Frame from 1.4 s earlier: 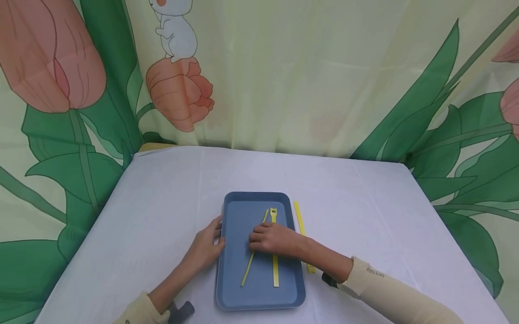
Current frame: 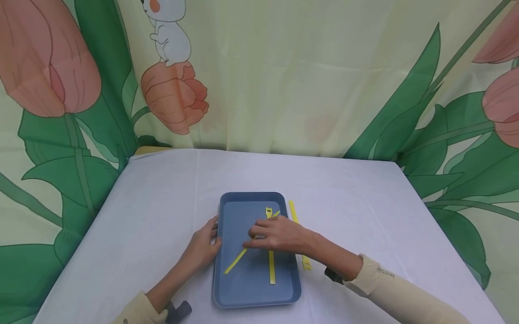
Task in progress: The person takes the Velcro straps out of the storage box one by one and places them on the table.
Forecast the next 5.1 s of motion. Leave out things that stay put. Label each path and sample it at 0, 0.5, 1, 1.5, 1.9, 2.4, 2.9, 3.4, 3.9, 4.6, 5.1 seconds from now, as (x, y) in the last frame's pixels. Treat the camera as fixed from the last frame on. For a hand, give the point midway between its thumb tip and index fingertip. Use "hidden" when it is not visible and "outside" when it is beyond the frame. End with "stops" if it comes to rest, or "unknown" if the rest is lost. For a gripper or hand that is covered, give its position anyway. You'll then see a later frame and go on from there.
yellow Velcro strap: (253, 241) (257, 238) (264, 232) (274, 225) (279, 224) (285, 223) (289, 224) (292, 225) (294, 227) (300, 229) (305, 233)
right hand: (253, 244) (258, 239) (267, 232) (275, 227) (280, 226) (285, 225) (287, 229) (290, 228) (291, 226) (297, 224) (305, 227)

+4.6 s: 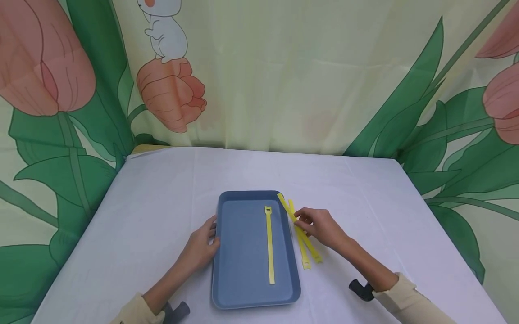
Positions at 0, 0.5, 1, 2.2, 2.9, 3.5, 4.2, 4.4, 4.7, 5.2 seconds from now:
yellow Velcro strap: (299, 228) (305, 232) (308, 234) stops
right hand: (297, 223) (304, 226) (308, 229) (310, 233) (314, 215) (297, 212) (282, 218) (281, 219) (278, 220) (270, 224)

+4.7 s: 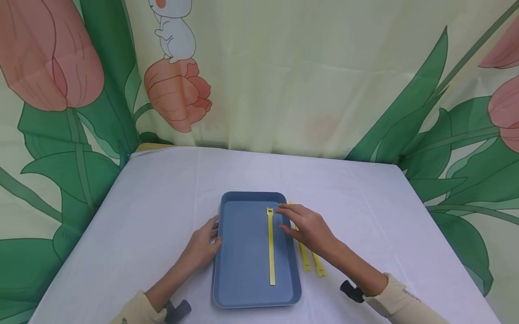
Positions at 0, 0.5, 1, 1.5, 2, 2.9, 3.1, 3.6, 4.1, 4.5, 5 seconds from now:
right hand: (280, 222) (272, 225) (264, 236) (256, 243) (256, 247) (259, 255) (259, 256) (252, 258) (245, 258) (243, 257) (246, 261)

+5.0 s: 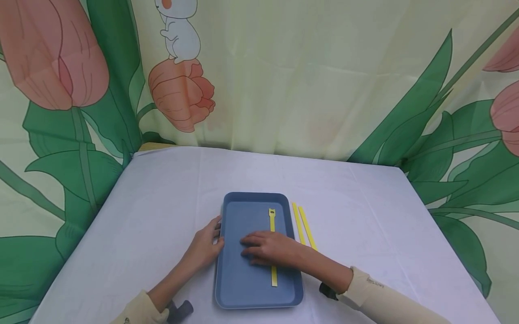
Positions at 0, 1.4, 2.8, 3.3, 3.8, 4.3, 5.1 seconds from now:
yellow Velcro strap: (273, 247) (273, 247) (271, 248) (272, 248) (268, 246) (267, 246) (289, 229)
right hand: (249, 261) (268, 254) (271, 253) (274, 252) (270, 249) (269, 247) (285, 234)

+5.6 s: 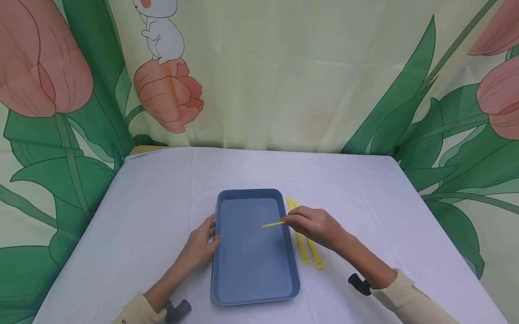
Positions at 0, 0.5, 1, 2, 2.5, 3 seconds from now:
yellow Velcro strap: (292, 221) (299, 216) (312, 217) (330, 229) stops
right hand: (288, 226) (299, 218) (312, 213) (328, 219) (310, 231) (313, 229)

